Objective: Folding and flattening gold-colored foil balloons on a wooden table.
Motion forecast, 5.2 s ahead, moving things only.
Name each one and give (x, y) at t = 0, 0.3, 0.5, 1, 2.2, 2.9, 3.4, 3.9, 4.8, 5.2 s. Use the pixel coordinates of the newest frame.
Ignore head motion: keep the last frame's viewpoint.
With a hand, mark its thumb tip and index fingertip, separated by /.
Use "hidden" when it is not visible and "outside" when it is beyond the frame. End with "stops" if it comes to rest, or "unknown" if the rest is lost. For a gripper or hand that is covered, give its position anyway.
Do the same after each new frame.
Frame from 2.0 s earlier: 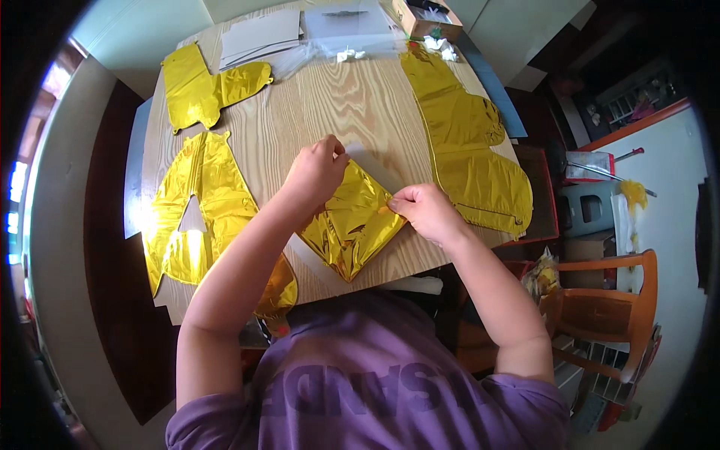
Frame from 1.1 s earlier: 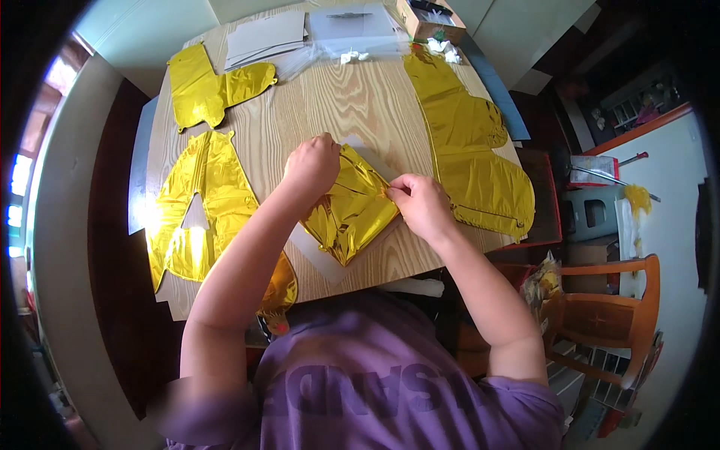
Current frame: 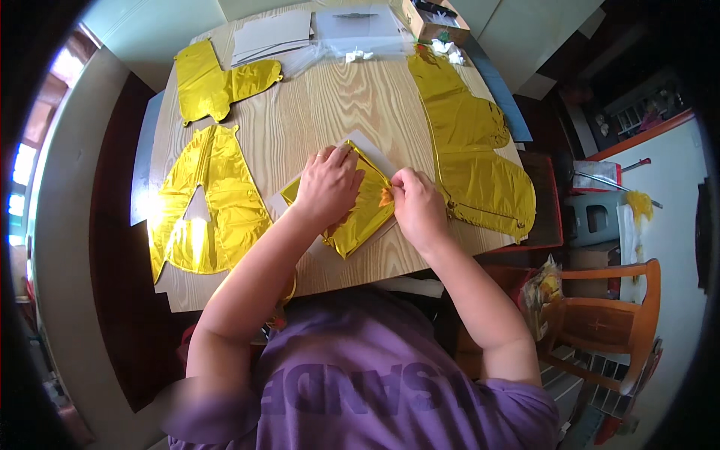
folded gold foil balloon: (352, 205) (351, 206) (351, 210) (349, 213) (339, 203) stops
left hand: (358, 174)/(354, 153) (368, 186)/(357, 150) (368, 190)/(354, 147) (353, 196)/(344, 152) (288, 198)/(288, 185) (286, 193)/(286, 186) (291, 191)/(290, 200) (296, 196)/(298, 207) (304, 203)/(301, 212) (290, 192)/(292, 204)
right hand: (397, 187)/(399, 181) (396, 194)/(396, 190) (370, 173)/(364, 153) (351, 182)/(348, 145) (350, 182)/(349, 142) unknown

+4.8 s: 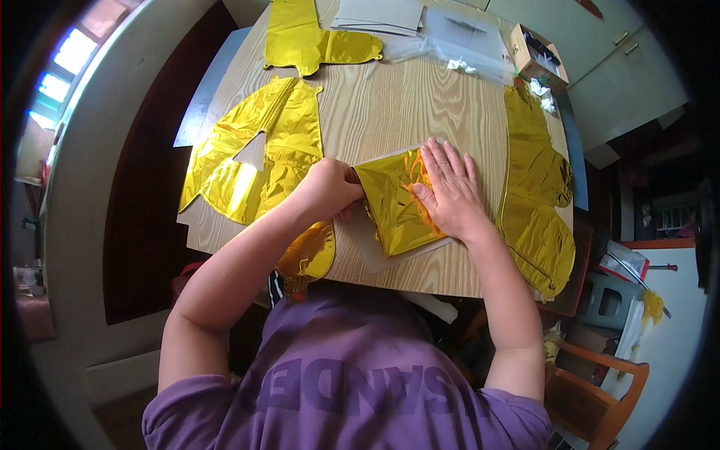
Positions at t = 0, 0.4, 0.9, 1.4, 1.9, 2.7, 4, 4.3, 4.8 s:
grey cardboard backing card: (367, 240) (367, 240) (367, 240) (367, 240) (367, 240) (411, 204) (396, 206) (395, 207) (401, 209)
left hand: (365, 188)/(358, 196) (356, 173)/(352, 185) (350, 167)/(353, 181) (361, 167)/(356, 182) (355, 181)/(338, 178) (399, 235)/(377, 170) (401, 231)/(379, 171) (396, 237)/(372, 173) (390, 229)/(389, 158)

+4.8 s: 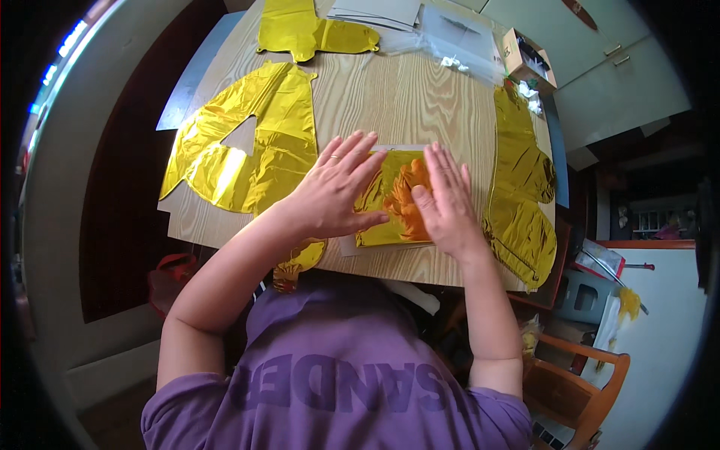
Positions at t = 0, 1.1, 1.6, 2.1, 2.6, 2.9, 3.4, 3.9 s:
folded gold foil balloon: (394, 197) (394, 198) (388, 200) (386, 199) (385, 198) (399, 194) (397, 207) (404, 215)
grey cardboard backing card: (394, 199) (393, 199) (387, 200) (387, 200) (386, 198) (398, 196) (395, 210) (396, 234)
left hand: (382, 218)/(383, 148) (375, 240)/(380, 157) (383, 245)/(396, 160) (361, 253)/(373, 160) (386, 231)/(385, 161) (388, 236)/(383, 168) (379, 221)/(373, 152) (352, 178)/(359, 145)
right hand: (413, 189)/(430, 147) (404, 179)/(421, 141) (392, 185)/(406, 148) (390, 185)/(407, 147) (393, 183)/(409, 146) (456, 161)/(455, 138) (432, 239)/(444, 210) (471, 198)/(477, 178)

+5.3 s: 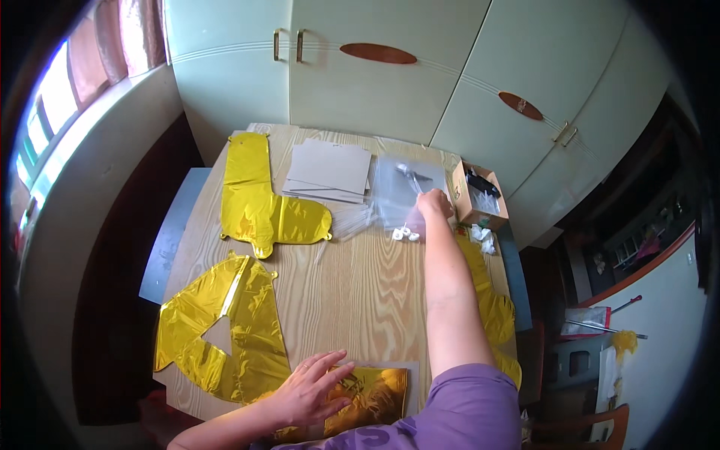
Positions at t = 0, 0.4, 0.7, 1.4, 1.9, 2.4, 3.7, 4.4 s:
folded gold foil balloon: (367, 399) (367, 399) (367, 399) (367, 399) (383, 443) (380, 426) (377, 438) outside
grey cardboard backing card: (412, 388) (412, 388) (412, 388) (412, 388) (387, 439) (381, 422) (372, 432) outside
clear plastic bag with warning text: (407, 186) (415, 198) (375, 301) (350, 331) (349, 340) (347, 358) (374, 389) outside
left hand: (349, 402)/(353, 365) (359, 290)/(361, 240) (349, 298)/(375, 272) (328, 352)/(332, 345) (332, 363)/(331, 359) (338, 383)/(345, 377) (313, 407)/(294, 376) outside/(309, 449)
right hand: (421, 194)/(430, 198) (409, 185)/(418, 189) (391, 300)/(403, 302) (441, 429)/(442, 432) outside/(395, 445) (400, 434)/(399, 419) (387, 449)/(382, 439) outside/(399, 438)

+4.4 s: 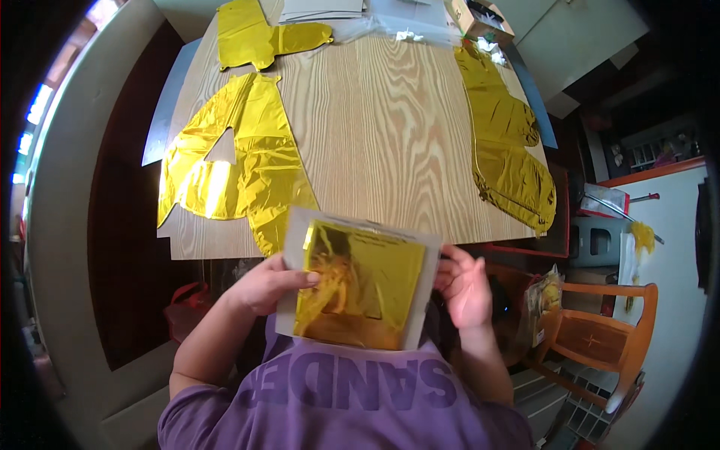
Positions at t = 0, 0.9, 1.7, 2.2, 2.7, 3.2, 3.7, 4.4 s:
folded gold foil balloon: (360, 283) (361, 270) (374, 228) (380, 221) (375, 210) (373, 203) (371, 182) (371, 182)
grey cardboard backing card: (359, 281) (357, 265) (373, 230) (376, 221) (373, 210) (370, 201) (369, 182) (369, 182)
clear plastic bag with warning text: (360, 276) (358, 262) (373, 223) (376, 219) (373, 210) (370, 201) (366, 184) (366, 184)
left hand: (319, 274)/(331, 263) (321, 314)/(314, 265) (339, 300)/(313, 228) (339, 280)/(310, 222) (334, 277)/(309, 218) (364, 266)/(384, 226) (364, 239)/(384, 201) (375, 243)/(380, 219)
right hand: (477, 258)/(437, 245) (427, 295)/(422, 247) (423, 281)/(442, 230) (426, 275)/(440, 241) (428, 264)/(439, 235) (425, 255)/(438, 235) (426, 178)/(429, 167) (357, 111)/(351, 100)

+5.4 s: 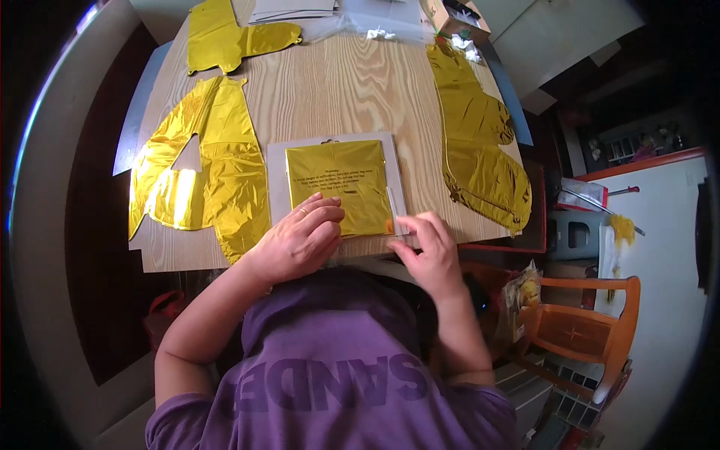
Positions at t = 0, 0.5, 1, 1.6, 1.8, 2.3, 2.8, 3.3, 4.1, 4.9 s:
folded gold foil balloon: (339, 188) (339, 188) (339, 188) (339, 188) (339, 188) (339, 188) (339, 188) (339, 188) (339, 188) (349, 208)
grey cardboard backing card: (336, 187) (336, 187) (336, 187) (336, 187) (336, 187) (336, 187) (336, 187) (336, 187) (336, 187) (346, 207)
clear plastic bag with warning text: (336, 187) (335, 186) (335, 184) (335, 185) (335, 185) (338, 185) (337, 191) (338, 189) (338, 189) (346, 208)
left hand: (337, 240)/(337, 230) (335, 242)/(337, 231) (361, 253)/(382, 241) (357, 255)/(383, 240) (359, 257)/(382, 241) (360, 257)/(382, 241) (317, 270)/(325, 260) (201, 299)/(207, 302) (194, 285)/(195, 288) (298, 267)/(293, 263)
right hand: (393, 243)/(401, 221) (402, 244)/(405, 225) (411, 254)/(415, 252) (399, 282)/(404, 278) (408, 271)/(415, 267) (394, 288)/(401, 285) (385, 252)/(394, 247) (386, 255)/(395, 249) (390, 249)/(394, 239) (401, 257)/(404, 250)

